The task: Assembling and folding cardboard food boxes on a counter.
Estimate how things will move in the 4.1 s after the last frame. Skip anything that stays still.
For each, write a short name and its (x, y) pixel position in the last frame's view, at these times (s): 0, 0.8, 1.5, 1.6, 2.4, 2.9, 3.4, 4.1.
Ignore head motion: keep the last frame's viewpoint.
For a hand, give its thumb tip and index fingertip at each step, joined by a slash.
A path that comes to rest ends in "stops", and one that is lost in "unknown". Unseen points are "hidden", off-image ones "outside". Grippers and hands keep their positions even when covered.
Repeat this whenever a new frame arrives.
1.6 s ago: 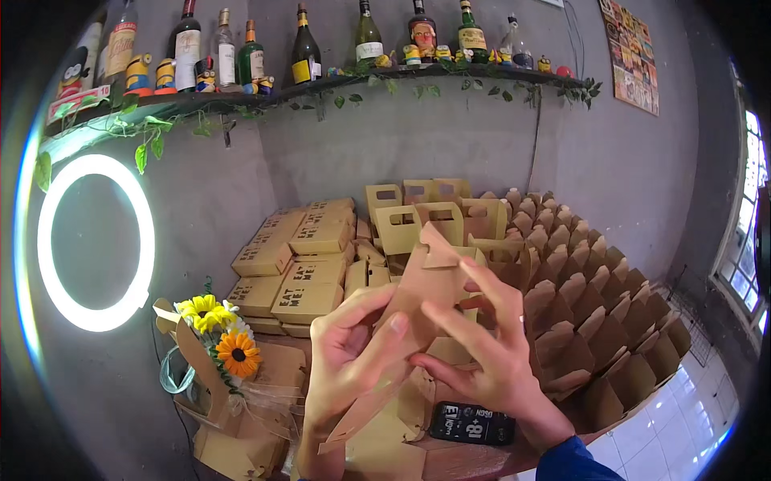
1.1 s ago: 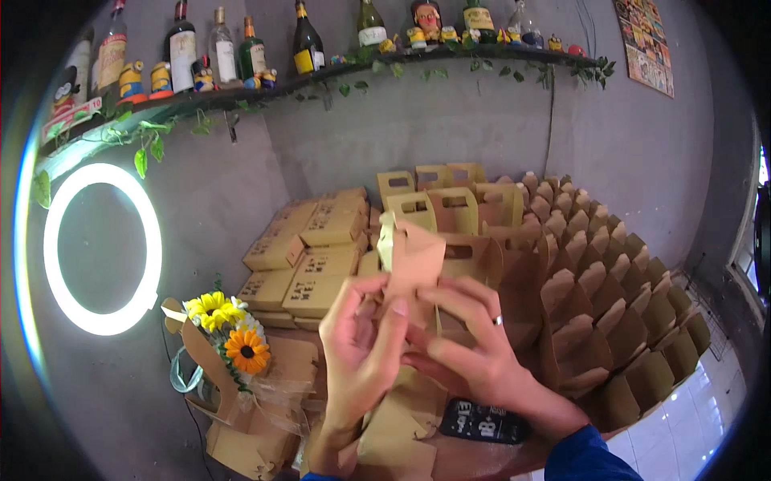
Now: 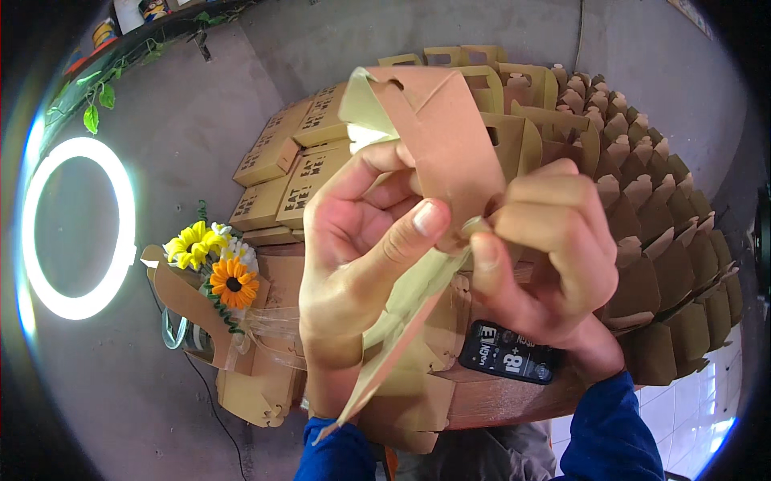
brown cardboard food box with EAT ME! cutout: (434, 180) (447, 150) (424, 137) (428, 140) (441, 146) (441, 163) (440, 156) (433, 155)
left hand: (442, 203)/(431, 142) (460, 234)/(453, 187) (414, 189)/(405, 147) (413, 188)/(403, 145) (467, 239)/(443, 178) (466, 275)/(434, 207) (456, 243)/(435, 214) (442, 233)/(434, 196)
right hand: (470, 232)/(489, 219) (482, 221)/(507, 203) (466, 230)/(479, 203) (466, 229)/(477, 202) (492, 214)/(521, 199) (478, 251)/(507, 231) (487, 247)/(497, 227) (477, 230)/(483, 209)

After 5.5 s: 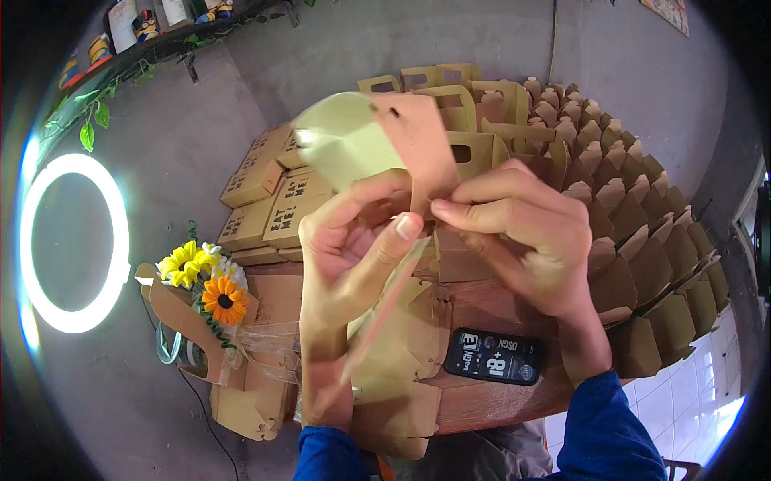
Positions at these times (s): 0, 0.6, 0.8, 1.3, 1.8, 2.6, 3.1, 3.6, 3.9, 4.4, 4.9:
brown cardboard food box with EAT ME! cutout: (404, 162) (392, 170) (386, 183) (439, 252) (370, 213) (370, 139) (386, 163) (392, 142) (369, 123) (362, 97) (365, 101)
left hand: (411, 218)/(409, 177) (428, 239)/(430, 196) (422, 243)/(428, 193) (445, 274)/(448, 229) (267, 260)/(356, 181) (387, 256)/(428, 209) (367, 211)/(388, 180) (400, 224)/(405, 195) (408, 245)/(403, 218) (424, 251)/(424, 227) (435, 238)/(436, 213)
right hand: (461, 226)/(447, 209) (453, 220)/(478, 177) (451, 216)/(474, 173) (453, 281)/(474, 111) (437, 324)/(394, 334) (432, 233)/(444, 172) (427, 262)/(416, 257) (431, 256)/(443, 247) (449, 256)/(470, 248) (458, 248)/(478, 241) (463, 240)/(478, 232)

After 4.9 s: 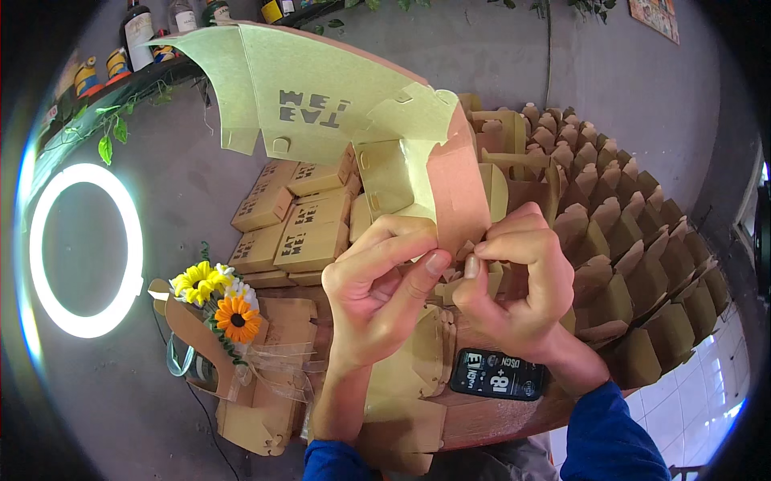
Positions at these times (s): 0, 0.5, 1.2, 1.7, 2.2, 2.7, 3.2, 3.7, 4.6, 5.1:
brown cardboard food box with EAT ME! cutout: (379, 142) (371, 142) (381, 150) (406, 156) (403, 170) (407, 177) (403, 183) (395, 166) (382, 168) (380, 153)
left hand: (440, 261)/(441, 239) (419, 268)/(423, 246) (412, 256)/(413, 227) (407, 253)/(419, 235) (407, 257)/(420, 247) (415, 254)/(425, 240) (412, 248)/(420, 238) (407, 248)/(416, 209) (446, 287)/(441, 225) (421, 240)/(419, 223)
right hand: (465, 263)/(477, 254) (446, 285)/(458, 277) (440, 279)/(445, 255) (429, 292)/(436, 273) (428, 307)/(437, 283) (425, 306)/(439, 289) (427, 301)/(431, 279) (461, 254)/(468, 242) (466, 291)/(472, 283) (449, 254)/(457, 245)

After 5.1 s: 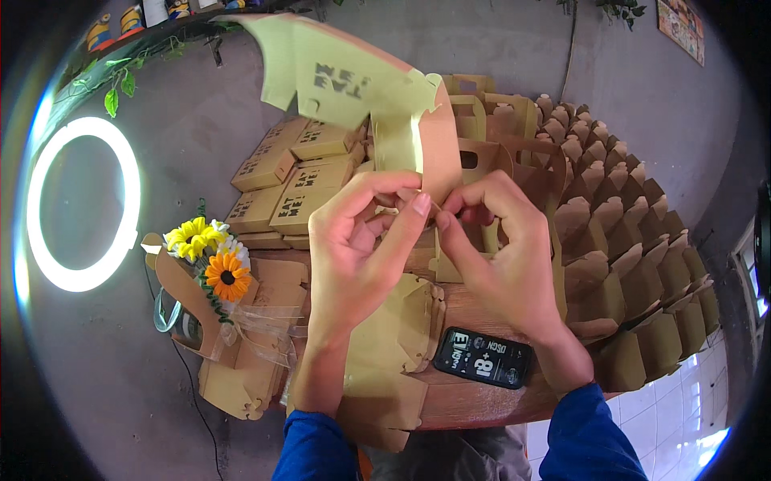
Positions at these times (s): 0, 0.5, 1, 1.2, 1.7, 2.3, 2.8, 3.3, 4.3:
brown cardboard food box with EAT ME! cutout: (388, 114) (414, 108) (350, 141) (355, 130) (389, 122) (382, 153) (394, 159) (400, 160) (395, 171)
left hand: (420, 204)/(419, 187) (427, 199)/(428, 183) (420, 199)/(415, 190) (412, 204)/(406, 203) (418, 203)/(416, 196) (402, 194)/(411, 161) (409, 198)/(407, 158) (404, 212)/(415, 171) (408, 226)/(416, 184)
right hand: (446, 223)/(455, 214) (445, 218)/(451, 209) (432, 219)/(438, 203) (435, 219)/(446, 203) (435, 215)/(451, 209) (436, 226)/(457, 158) (436, 223)/(454, 137) (458, 191)/(461, 170) (464, 247)/(444, 206)

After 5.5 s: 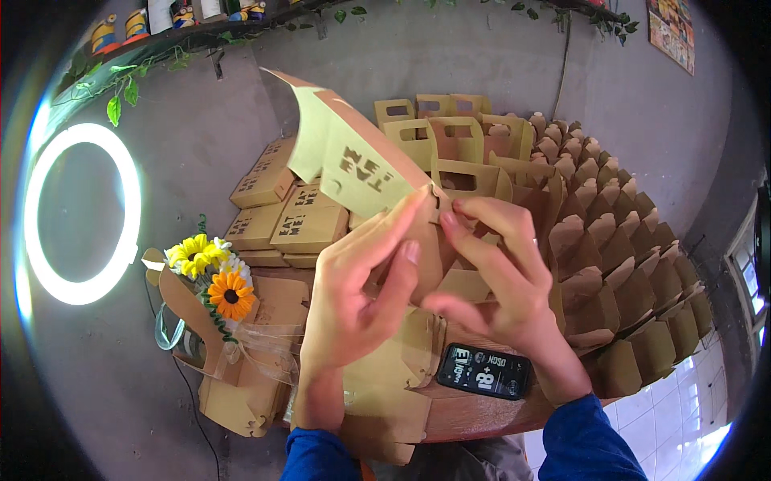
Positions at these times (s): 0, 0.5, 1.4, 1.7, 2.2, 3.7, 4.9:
brown cardboard food box with EAT ME! cutout: (398, 192) (453, 143) (410, 216) (439, 233) (431, 238) (436, 265) (437, 274)
left hand: (406, 248)/(416, 194) (298, 183)/(303, 159) (329, 186)/(321, 230) (355, 181)/(347, 234) (351, 192)/(343, 237) (442, 228)/(421, 197) (455, 237)/(453, 210)
right hand: (423, 299)/(450, 218) (550, 217)/(560, 136) (575, 172)/(512, 155) (525, 221)/(541, 185) (508, 193)/(518, 225) (466, 216)/(479, 219) (470, 223)/(485, 220)

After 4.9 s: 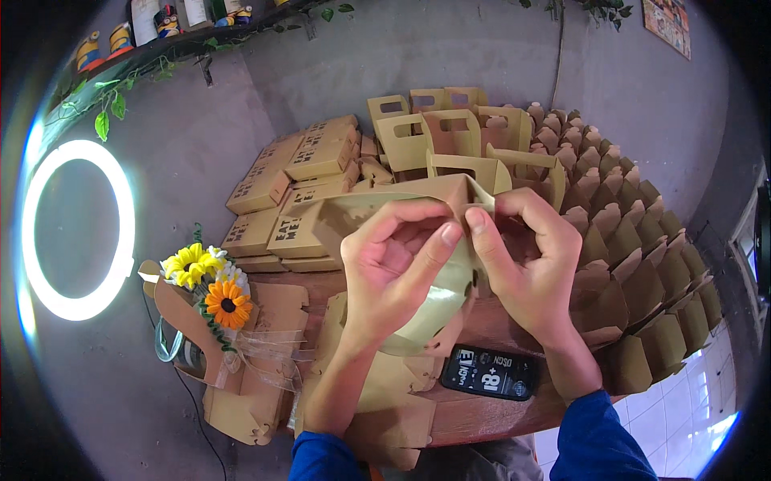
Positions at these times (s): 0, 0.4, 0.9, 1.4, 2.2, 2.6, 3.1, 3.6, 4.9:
brown cardboard food box with EAT ME! cutout: (434, 277) (416, 258) (406, 244) (422, 259) (449, 246) (387, 262) (360, 270) (402, 294) (431, 275)
left hand: (452, 236)/(448, 208) (445, 238)/(436, 198) (436, 228)/(424, 188) (448, 235)/(448, 211) (354, 251)/(337, 232) (273, 199)/(282, 195) (286, 203)/(273, 182) (400, 244)/(392, 213) (414, 228)/(402, 200)
right hand: (468, 221)/(483, 217) (468, 233)/(469, 208) (446, 242)/(445, 204) (465, 225)/(478, 216) (570, 175)/(586, 188) (494, 199)/(511, 174) (463, 247)/(461, 222) (472, 207)/(440, 222) (441, 231)/(437, 238)

